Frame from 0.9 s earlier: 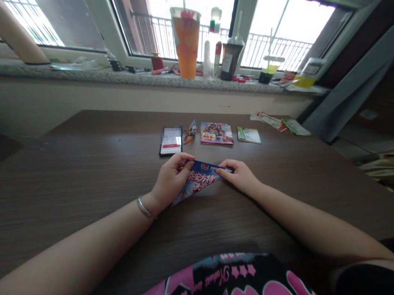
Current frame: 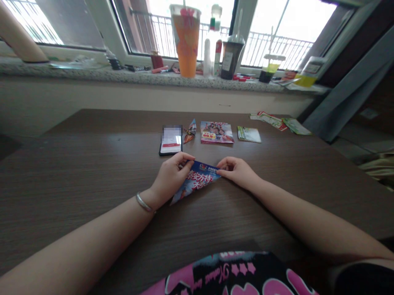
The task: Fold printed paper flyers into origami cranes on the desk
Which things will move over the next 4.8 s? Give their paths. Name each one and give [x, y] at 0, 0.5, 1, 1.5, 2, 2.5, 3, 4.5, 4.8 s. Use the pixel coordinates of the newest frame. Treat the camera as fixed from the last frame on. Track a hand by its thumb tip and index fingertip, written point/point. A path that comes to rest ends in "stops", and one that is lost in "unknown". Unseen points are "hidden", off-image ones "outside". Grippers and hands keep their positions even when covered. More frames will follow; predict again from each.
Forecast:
blue and orange printed paper flyer: [197, 179] [196, 181] [199, 180] [199, 180] [200, 178] [201, 179] [200, 179] [197, 170] [197, 169]
left hand: [193, 162]/[194, 161] [193, 166]/[195, 166] [195, 165]/[195, 164] [195, 164]/[195, 163] [194, 164]/[196, 163] [196, 166]/[196, 165] [193, 169]/[195, 170] [193, 158]/[191, 155] [192, 157]/[190, 155]

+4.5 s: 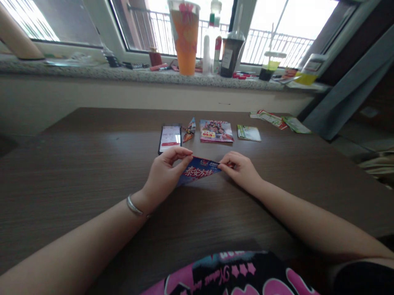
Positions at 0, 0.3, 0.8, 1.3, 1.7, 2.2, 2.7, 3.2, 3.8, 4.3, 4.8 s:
blue and orange printed paper flyer: [197, 170] [197, 170] [196, 169] [197, 169] [196, 170] [196, 172] [195, 174] [195, 178] [195, 177] [196, 181] [197, 181]
left hand: [193, 158]/[191, 155] [192, 158]/[190, 155] [190, 156]/[188, 153] [193, 157]/[191, 156] [192, 156]/[190, 157] [191, 156]/[188, 157] [191, 158]/[189, 159] [192, 164]/[194, 163] [192, 163]/[194, 162] [191, 167]/[194, 168] [191, 168]/[194, 169]

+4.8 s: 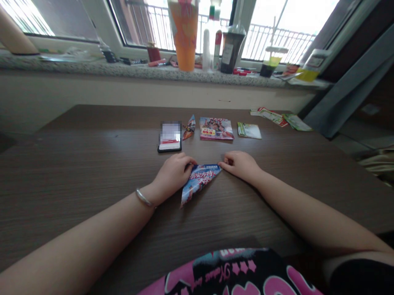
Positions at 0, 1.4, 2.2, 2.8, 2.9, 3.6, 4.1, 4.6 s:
left hand: [193, 165]/[196, 166] [188, 166]/[191, 167] [189, 166]/[192, 166] [188, 165]/[191, 166] [188, 165]/[191, 166] [187, 166]/[190, 167] [187, 169]/[189, 170] [187, 169]/[190, 170]
right hand: [220, 164]/[226, 166] [224, 168]/[221, 170] [214, 177]/[204, 172] [213, 187]/[198, 182] [212, 188]/[198, 183] [211, 190]/[203, 191] [215, 180]/[215, 181] [226, 166]/[226, 170]

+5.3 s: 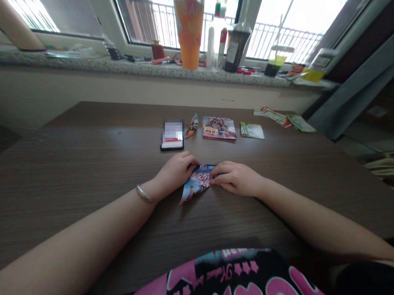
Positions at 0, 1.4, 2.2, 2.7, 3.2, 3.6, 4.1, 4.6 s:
blue and orange printed paper flyer: [200, 179] [208, 159] [210, 159] stops
left hand: [194, 165]/[197, 166] [202, 175]/[208, 171] [179, 171]/[191, 173] [170, 172]/[181, 177] [178, 170]/[175, 174] [204, 175]/[212, 170] [203, 176]/[216, 169] [192, 173]/[204, 175]
right hand: [218, 184]/[210, 186] [218, 176]/[213, 171] [222, 176]/[216, 171] [224, 177]/[217, 171] [224, 176]/[217, 171] [225, 174]/[217, 169] [225, 174]/[215, 170] [236, 167]/[228, 170]

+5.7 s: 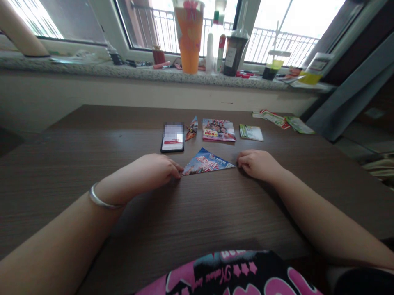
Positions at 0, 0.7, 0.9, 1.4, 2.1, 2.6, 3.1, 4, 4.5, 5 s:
blue and orange printed paper flyer: [206, 162] [216, 158] [216, 159] [209, 179] [208, 168] [209, 174] [208, 172] [209, 174] [208, 177] [212, 174]
left hand: [171, 175]/[181, 181] [187, 175]/[197, 176] [185, 173]/[191, 177] [192, 174]/[201, 163] [197, 182]/[203, 174] [200, 185]/[200, 181] [201, 179]/[198, 180] [203, 184]/[203, 181] [202, 189]/[210, 164] [202, 186]/[204, 186]
right hand: [242, 163]/[241, 169] [227, 172]/[215, 166] [228, 171]/[216, 167] [227, 182]/[216, 187] [219, 180]/[216, 165] [218, 187]/[212, 170] [216, 190]/[213, 181] [218, 185]/[216, 184] [219, 179]/[221, 182] [221, 171]/[225, 175]

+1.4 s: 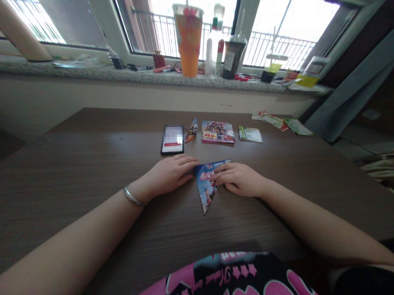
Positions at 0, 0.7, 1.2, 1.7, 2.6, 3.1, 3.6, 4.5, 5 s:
blue and orange printed paper flyer: [209, 180] [207, 170] [208, 176] [207, 174] [208, 176] [208, 179] [211, 176] [215, 173] [211, 174]
left hand: [192, 176]/[201, 166] [197, 184]/[202, 176] [200, 186]/[200, 183] [200, 181]/[198, 181] [203, 186]/[203, 183] [202, 190]/[209, 167] [202, 188]/[204, 187] [197, 186]/[202, 187] [204, 193]/[204, 183]
right hand: [225, 183]/[215, 188] [218, 182]/[215, 167] [217, 188]/[211, 172] [215, 191]/[212, 183] [216, 186]/[215, 185] [218, 181]/[220, 183] [219, 173]/[223, 176] [230, 160]/[232, 164] [228, 164]/[231, 168]

